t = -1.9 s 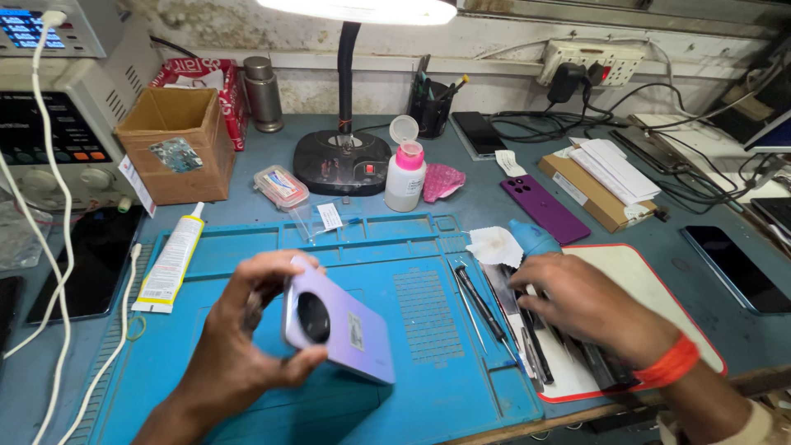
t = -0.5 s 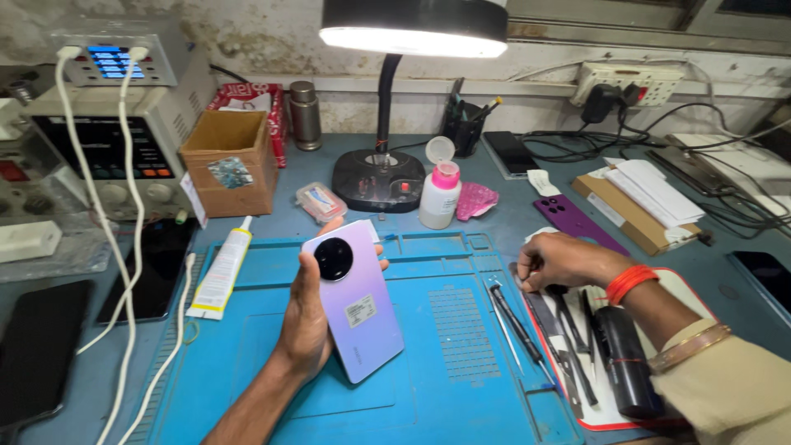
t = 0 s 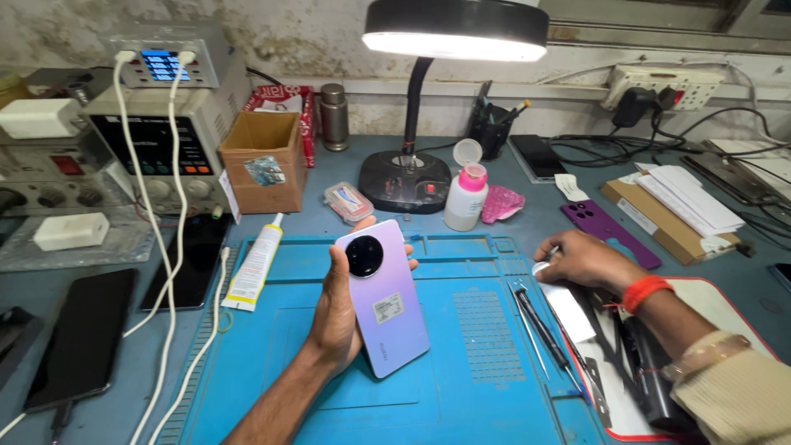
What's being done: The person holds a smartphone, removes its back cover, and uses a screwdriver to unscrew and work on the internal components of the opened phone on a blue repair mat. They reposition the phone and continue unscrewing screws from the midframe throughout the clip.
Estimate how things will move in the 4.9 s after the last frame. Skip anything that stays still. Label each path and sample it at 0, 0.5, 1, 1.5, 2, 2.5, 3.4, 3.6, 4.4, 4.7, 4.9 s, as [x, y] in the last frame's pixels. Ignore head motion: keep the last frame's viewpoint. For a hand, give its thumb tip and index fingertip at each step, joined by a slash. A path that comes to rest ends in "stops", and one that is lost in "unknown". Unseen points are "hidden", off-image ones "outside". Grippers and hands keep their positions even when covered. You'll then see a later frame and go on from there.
smartphone body: [382, 299] [383, 301] [382, 300] [377, 297] [377, 298] [374, 299] [371, 317] [365, 319] [359, 315] [381, 318] [393, 330]
lavender phone back cover: [383, 298] [383, 301] [383, 300] [378, 297] [378, 298] [376, 299] [389, 299] [383, 305] [364, 308] [384, 314] [399, 324]
flat metal pry tool: [565, 307] [496, 305] [534, 240] [488, 296] [486, 297] [479, 295] [473, 302] [469, 299] [537, 272] [591, 308] [572, 312]
left hand: [330, 249]/[373, 217] [314, 241]/[376, 224] [311, 244]/[364, 217] [304, 246]/[361, 216] [303, 246]/[357, 215] [300, 248]/[356, 216] [311, 248]/[358, 222] [302, 245]/[351, 223] [279, 249]/[332, 227] [307, 246]/[357, 232] [327, 250]/[377, 247]
right hand: [539, 276]/[540, 263] [521, 297]/[512, 279] [542, 261]/[518, 266] [458, 326]/[454, 323] [454, 325]/[452, 320] [447, 328]/[444, 326] [473, 311]/[467, 319] [469, 315]/[459, 332] [533, 278]/[538, 258] [557, 295]/[561, 258] [461, 399]/[438, 314]

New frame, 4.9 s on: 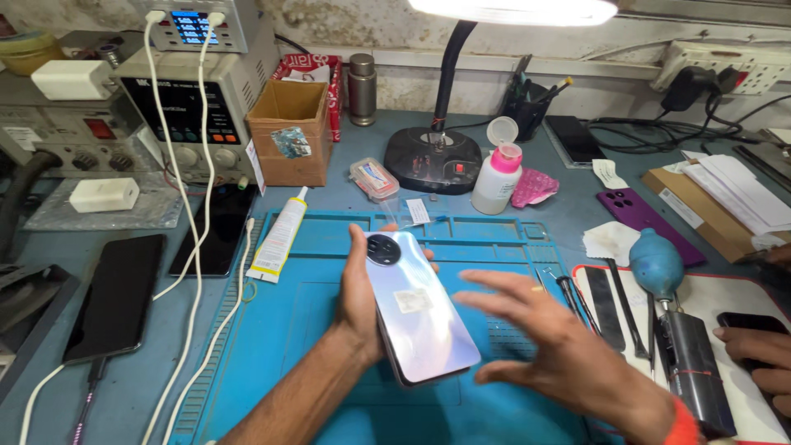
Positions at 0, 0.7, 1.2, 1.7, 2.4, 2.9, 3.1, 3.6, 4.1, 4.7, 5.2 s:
smartphone body: [413, 311] [438, 317] [449, 258] [425, 251] [416, 247] [408, 277] [429, 318] [450, 325] stops
lavender phone back cover: [419, 305] [449, 293] [488, 247] [458, 244] [465, 243] [562, 209] [523, 210] [465, 192] [448, 201] [379, 223] [381, 224]
left hand: [351, 227]/[400, 227] [379, 236]/[422, 247] [471, 304]/[414, 219] [454, 308]/[413, 204] [437, 303]/[431, 240] [412, 266]/[431, 263] [444, 311]/[453, 283] [452, 310]/[451, 275] [414, 252]/[406, 161] [346, 252]/[350, 191] [366, 260]/[364, 196]
right hand: [480, 385]/[462, 299] [449, 314]/[428, 283] [465, 267]/[459, 258] [445, 280]/[444, 277] [474, 236]/[491, 259] [589, 199]/[567, 185] [558, 198]/[540, 190] [473, 202]/[470, 200] [449, 223]/[441, 214] [467, 212]/[480, 179] [483, 199]/[497, 170]

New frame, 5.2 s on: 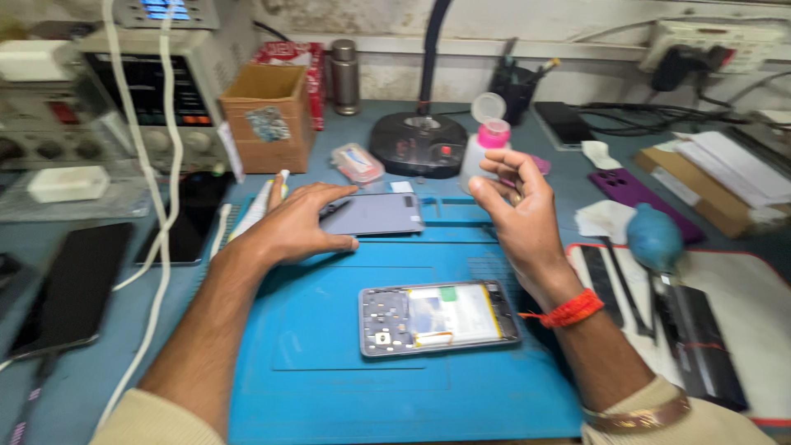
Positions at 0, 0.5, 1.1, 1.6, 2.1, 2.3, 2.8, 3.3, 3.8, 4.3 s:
smartphone body: [439, 318] [435, 323] [444, 318] [455, 316] [461, 312] [458, 311] [458, 313] [458, 313] [460, 310] [465, 312]
black precision screwdriver: [577, 293] [577, 293] [579, 255] [574, 239] [576, 244] [582, 256] [572, 287] [566, 286] [573, 284] [451, 294]
left hand: [354, 252]/[351, 187] [442, 315]/[449, 256] [433, 361]/[471, 276] [420, 367]/[463, 264] [426, 359]/[459, 269] [394, 341]/[426, 256] [386, 301]/[393, 280] [386, 302]/[393, 280] [385, 299]/[395, 279] [386, 304]/[403, 277]
right hand: [472, 183]/[485, 153] [592, 255]/[599, 241] [571, 249]/[575, 250] [578, 229]/[605, 173] [581, 239]/[614, 182] [588, 251]/[619, 192] [580, 276]/[604, 219] [578, 279]/[598, 223] [585, 279]/[603, 220] [481, 291]/[499, 225]

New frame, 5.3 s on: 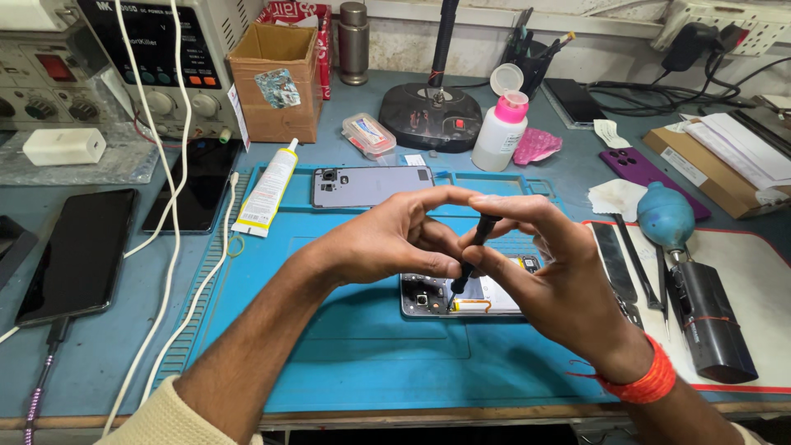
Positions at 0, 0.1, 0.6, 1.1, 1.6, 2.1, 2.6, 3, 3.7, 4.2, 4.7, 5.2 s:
black precision screwdriver: [472, 251] [474, 251] [470, 241] [468, 247] [480, 254] [477, 264] [481, 262] [481, 263] [443, 244] [428, 252] [424, 245] [432, 242]
left hand: [457, 276]/[488, 205] [458, 277]/[484, 213] [479, 291]/[509, 205] [471, 295]/[488, 213] [447, 277]/[471, 196] [403, 261]/[400, 236] [402, 269]/[401, 248] [409, 280]/[410, 260] [376, 272]/[372, 260] [358, 258]/[350, 244] [355, 255]/[349, 243] [395, 271]/[406, 262]
right hand: [470, 259]/[478, 205] [471, 259]/[475, 203] [463, 264]/[467, 199] [459, 251]/[465, 188] [469, 264]/[455, 213] [465, 273]/[455, 262] [481, 275]/[475, 252] [501, 273]/[480, 258] [459, 238]/[440, 227] [427, 249]/[422, 240] [403, 259]/[386, 234] [420, 271]/[394, 233]

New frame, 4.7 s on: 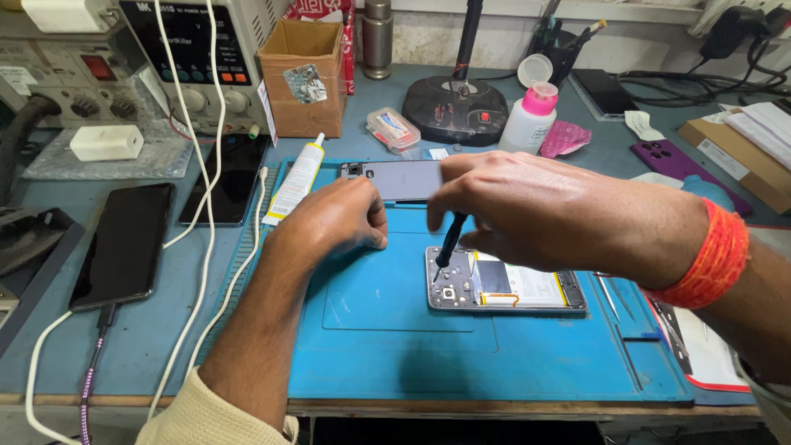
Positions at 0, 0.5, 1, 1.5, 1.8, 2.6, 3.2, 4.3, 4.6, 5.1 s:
black precision screwdriver: [452, 239] [459, 236] [465, 235] [464, 233] [476, 235] [481, 239] [475, 246] [466, 254] [469, 250] [474, 250]
left hand: [378, 249]/[372, 236] [418, 265]/[429, 256] [423, 287]/[434, 277] [426, 292]/[437, 278] [417, 280]/[424, 272] [379, 240]/[387, 232] [404, 254]/[410, 241] [444, 265]/[474, 213] [419, 256]/[432, 228] [434, 297]/[441, 284]
right hand: [432, 252]/[414, 227] [446, 265]/[420, 227] [459, 248]/[459, 220] [479, 238]/[462, 229] [481, 236]/[468, 229] [495, 236]/[480, 228] [468, 241]/[476, 233] [478, 245]/[500, 243] [461, 259]/[441, 251] [481, 259]/[460, 249]

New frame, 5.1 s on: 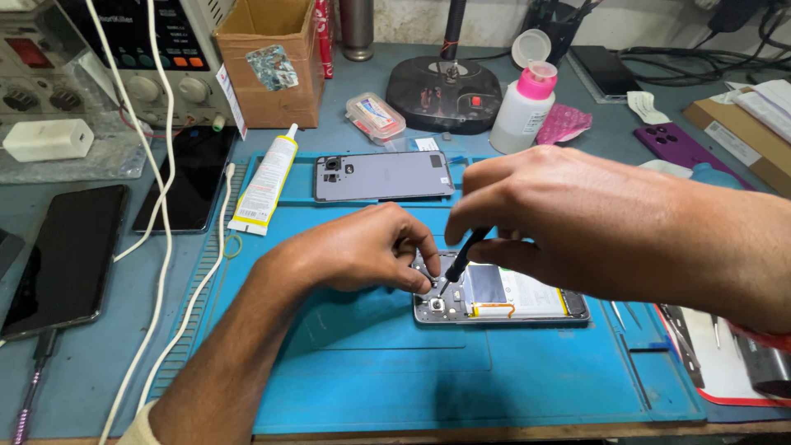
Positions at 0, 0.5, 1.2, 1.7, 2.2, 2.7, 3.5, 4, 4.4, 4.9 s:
black precision screwdriver: [467, 252] [473, 248] [462, 263] [445, 277] [452, 277] [462, 259] [464, 259] [462, 263] stops
left hand: [425, 299]/[433, 284] [431, 303]/[443, 283] [378, 257]/[376, 246] [417, 277]/[422, 264] [421, 311]/[434, 291] [415, 301]/[431, 286] [412, 322]/[424, 299] stops
right hand: [475, 263]/[452, 251] [487, 258]/[468, 236] [476, 266]/[465, 256] [437, 283]/[425, 283] [442, 295]/[427, 286] [474, 285]/[448, 250] [490, 270]/[471, 257] [485, 274]/[470, 265] [481, 268]/[467, 256] [483, 272]/[463, 260]

